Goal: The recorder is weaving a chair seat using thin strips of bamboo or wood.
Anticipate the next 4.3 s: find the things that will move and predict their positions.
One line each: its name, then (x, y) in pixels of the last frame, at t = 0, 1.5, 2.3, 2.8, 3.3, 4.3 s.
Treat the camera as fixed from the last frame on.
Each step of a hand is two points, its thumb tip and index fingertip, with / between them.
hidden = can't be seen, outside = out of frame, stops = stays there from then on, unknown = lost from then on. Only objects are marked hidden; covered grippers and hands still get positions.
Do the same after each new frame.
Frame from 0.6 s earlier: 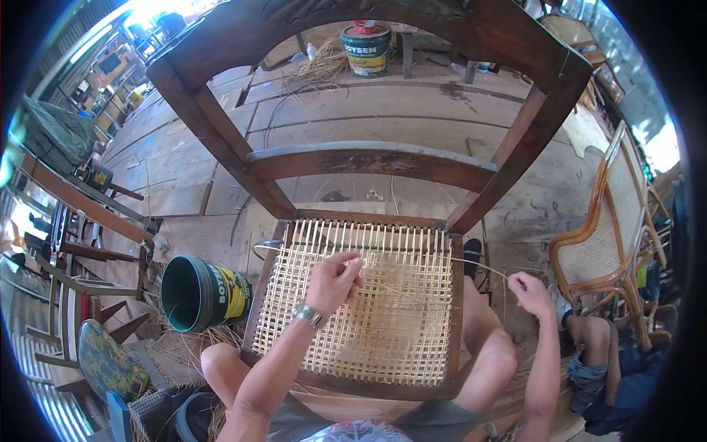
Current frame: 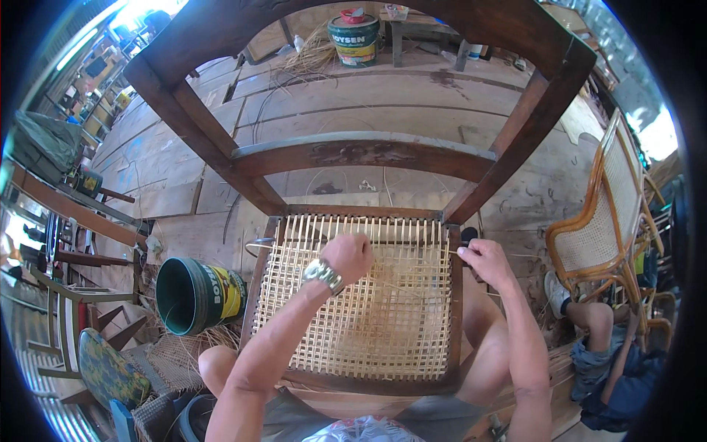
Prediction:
left hand: (369, 244)/(364, 247) (370, 249)/(364, 246) (305, 276)/(302, 270) (371, 272)/(376, 258) (394, 283)/(381, 253) (382, 287)/(378, 250)
right hand: (463, 250)/(473, 258) (461, 251)/(465, 254) (471, 258)/(477, 263) (463, 258)/(471, 262) (458, 265)/(476, 276) (467, 261)/(484, 270)

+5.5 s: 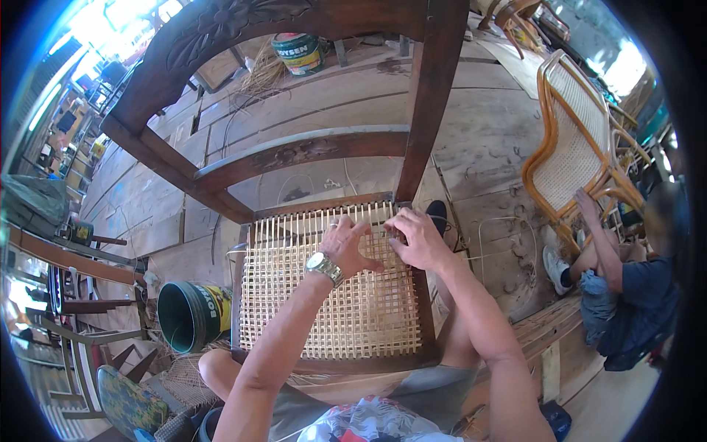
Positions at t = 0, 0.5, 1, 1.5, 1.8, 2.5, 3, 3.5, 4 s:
thin pale cane weaving strip: (391, 230) (390, 231) (408, 234) (409, 235) (409, 236) (411, 237) (421, 235) (378, 232) (377, 231)
left hand: (381, 271)/(367, 230) (372, 278)/(367, 237) (407, 265)/(388, 233) (415, 268)/(395, 233) (410, 264)/(391, 231) (413, 263)/(391, 239) (373, 316)/(357, 279) (369, 270)/(361, 236) (371, 275)/(367, 239)
right hand: (396, 238)/(392, 228) (393, 243)/(387, 232) (411, 231)/(420, 225) (413, 239)/(423, 246) (413, 238)/(423, 247) (414, 238)/(418, 247) (479, 231)/(486, 217) (375, 254)/(372, 228) (372, 260)/(372, 236)

